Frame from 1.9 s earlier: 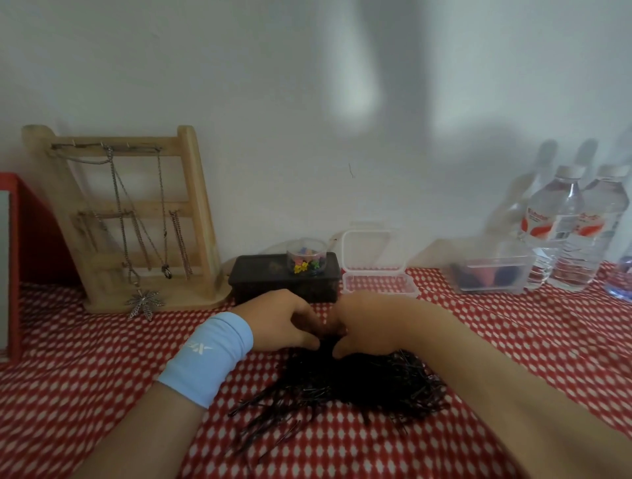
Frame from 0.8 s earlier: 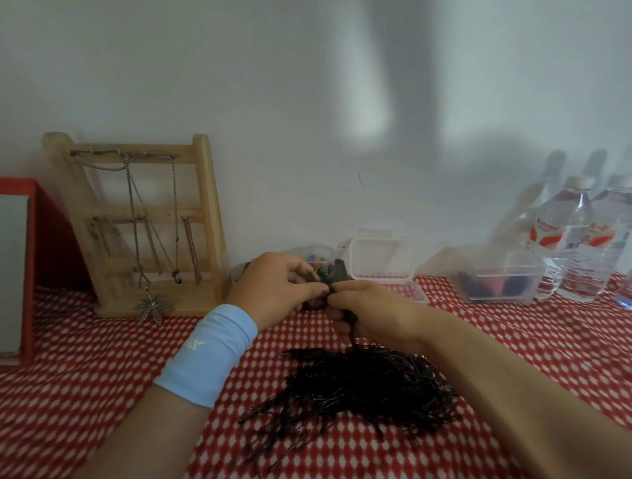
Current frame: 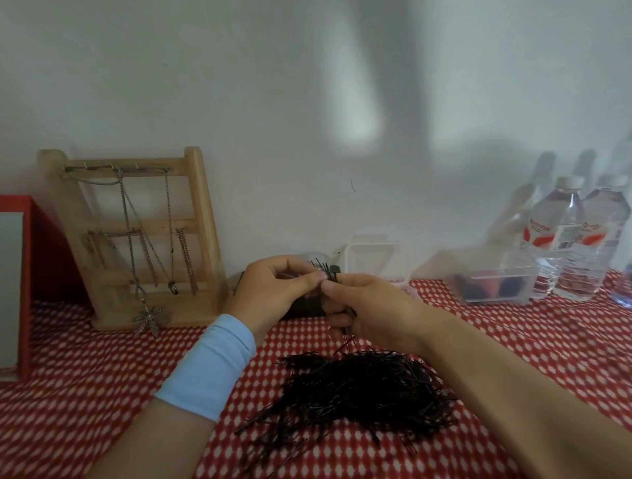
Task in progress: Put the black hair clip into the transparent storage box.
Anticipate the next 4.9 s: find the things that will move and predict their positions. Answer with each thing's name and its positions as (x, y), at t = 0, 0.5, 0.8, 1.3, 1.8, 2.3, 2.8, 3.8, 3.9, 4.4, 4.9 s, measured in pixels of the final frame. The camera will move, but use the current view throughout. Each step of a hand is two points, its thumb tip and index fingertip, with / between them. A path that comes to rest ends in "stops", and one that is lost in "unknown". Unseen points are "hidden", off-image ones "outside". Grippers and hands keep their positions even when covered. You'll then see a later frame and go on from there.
bunch of black hair clips: (335, 291) (338, 303) (348, 296) (374, 256) (373, 262) (376, 256) (370, 254) (388, 320) (388, 320) hidden hidden
left hand: (325, 274)/(320, 274) (324, 277)/(341, 263) (321, 263)/(339, 250) (345, 298)/(363, 295) (329, 280)/(334, 272) (316, 259)/(332, 276) (317, 255)/(363, 278) (371, 290)/(382, 283) (381, 310)/(380, 299) (358, 366)/(341, 346) (345, 356)/(349, 354)
right hand: (320, 284)/(310, 296) (327, 297)/(322, 303) (329, 287)/(329, 290) (362, 252)/(361, 245) (366, 253)/(347, 246) (366, 239)/(357, 246) (359, 248)/(346, 236) (393, 286)/(376, 289) (391, 298)/(380, 306) (369, 347)/(351, 340) (358, 372)/(353, 358)

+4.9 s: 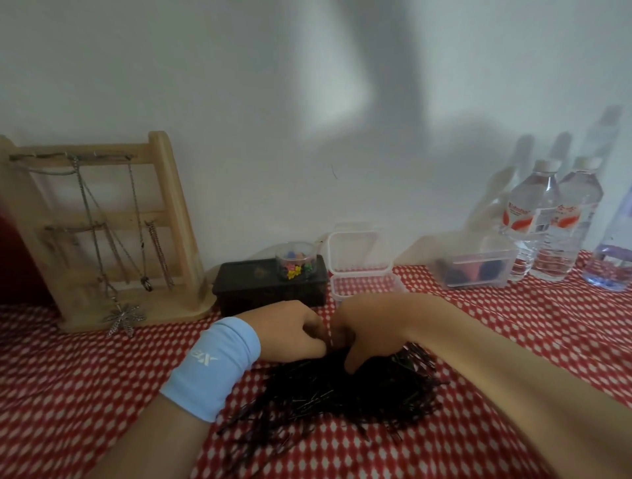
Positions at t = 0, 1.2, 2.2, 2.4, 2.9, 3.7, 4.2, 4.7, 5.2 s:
bunch of black hair clips: hidden (339, 307) (358, 301) (372, 277) (368, 257) (365, 259) (380, 247) (364, 307) (364, 307)
left hand: (329, 347)/(333, 344) (328, 313)/(323, 307) (330, 269)/(349, 258) (305, 248)/(328, 251) (316, 255)/(364, 286) (357, 302)/(364, 306) (331, 326)/(334, 319) (332, 262)/(341, 258) (359, 300)/(356, 291)
right hand: (343, 363)/(338, 348) (330, 317)/(341, 332) (333, 285)/(331, 300) (354, 256)/(353, 264) (364, 265)/(360, 248) (355, 261)/(359, 240) (376, 259)/(367, 252) (375, 273)/(341, 261) (386, 275)/(365, 283)

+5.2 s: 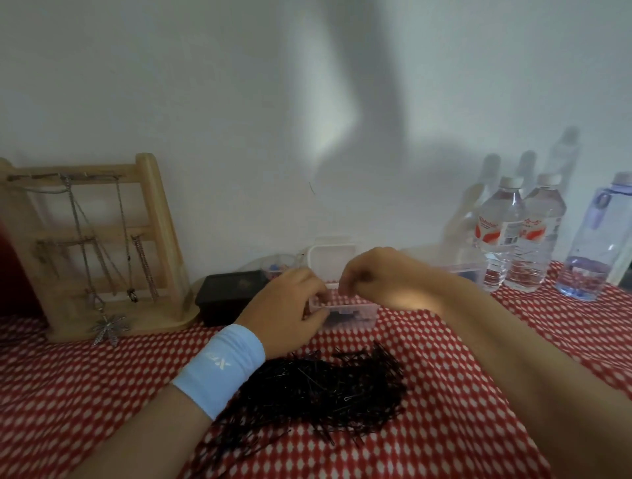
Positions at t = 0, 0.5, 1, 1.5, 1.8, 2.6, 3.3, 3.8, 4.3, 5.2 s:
bunch of black hair clips: hidden hidden hidden hidden (347, 364) (327, 325) (307, 313) (309, 318) (315, 304) (310, 299)
pile of black hair clips: (316, 393) (321, 391) (319, 391) (318, 393) (306, 398) (288, 396) stops
left hand: (330, 309)/(329, 301) (317, 380)/(324, 351) (348, 391)/(343, 348) (341, 385)/(340, 361) (336, 380)/(328, 358) (313, 325)/(306, 308) (295, 322)/(280, 332) (300, 323)/(286, 317) (298, 307)/(288, 300) (300, 289)/(314, 253)
right hand: (356, 285)/(337, 294) (363, 393)/(329, 338) (363, 374)/(342, 350) (353, 388)/(331, 354) (348, 368)/(335, 360) (326, 329)/(314, 337) (302, 322)/(283, 321) (299, 320)/(282, 316) (312, 318)/(288, 305) (300, 312)/(295, 314)

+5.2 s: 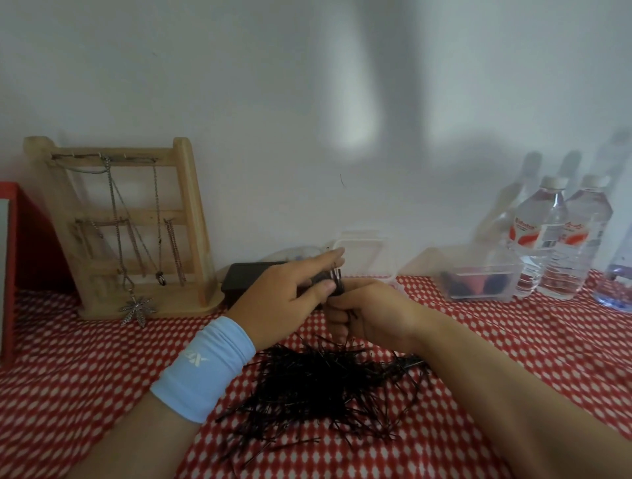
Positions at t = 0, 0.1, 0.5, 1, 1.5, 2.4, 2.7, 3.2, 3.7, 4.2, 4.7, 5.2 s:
bunch of black hair clips: (340, 291) (342, 293) (358, 272) (368, 313) (368, 313) hidden hidden hidden hidden hidden hidden hidden
bunch of black hair clips: hidden hidden hidden hidden hidden hidden hidden hidden (362, 360) (361, 319) (343, 323) (357, 328)
pile of black hair clips: (311, 388) (311, 388) (311, 388) (311, 388) (311, 388) (335, 383) (334, 383) (325, 387) (309, 391) (303, 386) stops
left hand: (331, 281)/(347, 244) (331, 285)/(346, 255) (321, 266)/(337, 248) (345, 278)/(352, 260) (361, 301)/(363, 292) (361, 417)/(357, 342) (357, 412)/(352, 344) (351, 406)/(338, 352) (349, 402)/(342, 350) (346, 320)/(346, 307) (318, 311)/(314, 302) (290, 296)/(294, 306)
right hand: (329, 303)/(325, 305) (331, 303)/(325, 304) (351, 274)/(349, 276) (366, 293)/(354, 287) (389, 290)/(371, 296) (369, 437)/(367, 350) (370, 397)/(355, 355) (355, 381)/(359, 361) (375, 361)/(364, 354) (362, 329)/(356, 342) (329, 326)/(328, 336) (338, 333)/(332, 350)

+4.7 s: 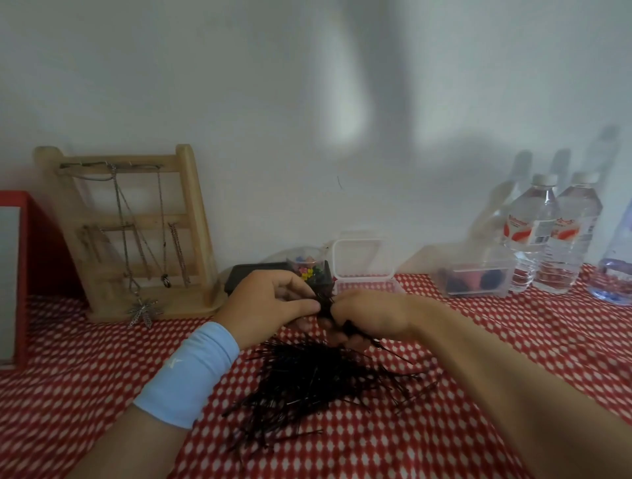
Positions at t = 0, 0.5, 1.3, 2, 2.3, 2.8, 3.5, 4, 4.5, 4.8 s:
bunch of black hair clips: (343, 319) (356, 324) (347, 327) (350, 305) (343, 315) (356, 303) (382, 249) (394, 249) (357, 279) (370, 310)
left hand: (319, 308)/(314, 299) (291, 295)/(295, 304) (309, 294)/(319, 295) (316, 281)/(321, 280) (317, 271)/(323, 260) (341, 267)/(351, 247) (382, 303)/(382, 297) (346, 340)/(344, 342) (331, 255)/(346, 253) (340, 271)/(353, 267)
right hand: (329, 322)/(329, 332) (338, 329)/(333, 345) (331, 332)/(319, 347) (340, 311)/(336, 310) (324, 315)/(325, 320) (335, 295)/(333, 297) (369, 238)/(371, 234) (381, 240)/(381, 236) (354, 287)/(346, 282) (376, 272)/(355, 260)

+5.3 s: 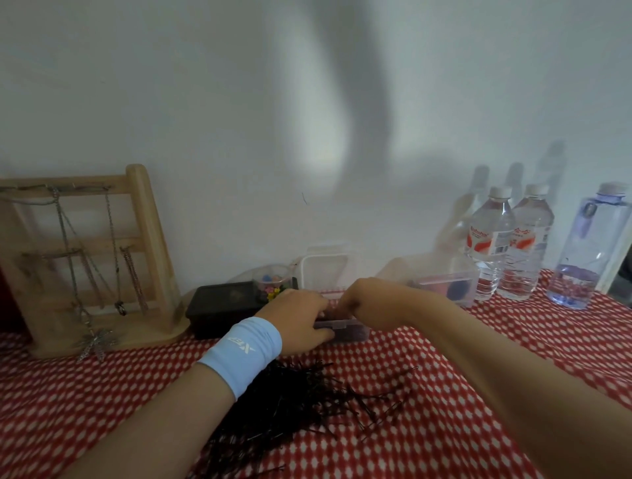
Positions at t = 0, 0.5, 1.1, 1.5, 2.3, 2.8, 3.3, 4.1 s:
bunch of black hair clips: hidden hidden hidden hidden hidden (309, 378) (305, 351) (300, 336)
pile of black hair clips: (276, 405) (276, 405) (289, 404) (279, 403) (263, 412) (252, 423) (258, 419) (258, 419)
left hand: (336, 328)/(325, 319) (340, 357)/(332, 333) (339, 427)/(333, 334) (310, 408)/(305, 349) (281, 386)/(282, 363) (284, 396)/(285, 348) (293, 360)/(291, 352) (280, 347)/(277, 326)
right hand: (358, 310)/(336, 320) (373, 374)/(348, 364) (354, 395)/(341, 385) (318, 349)/(325, 354) (299, 398)/(269, 334) (318, 378)/(304, 362) (307, 360)/(293, 365) (289, 345)/(284, 355)

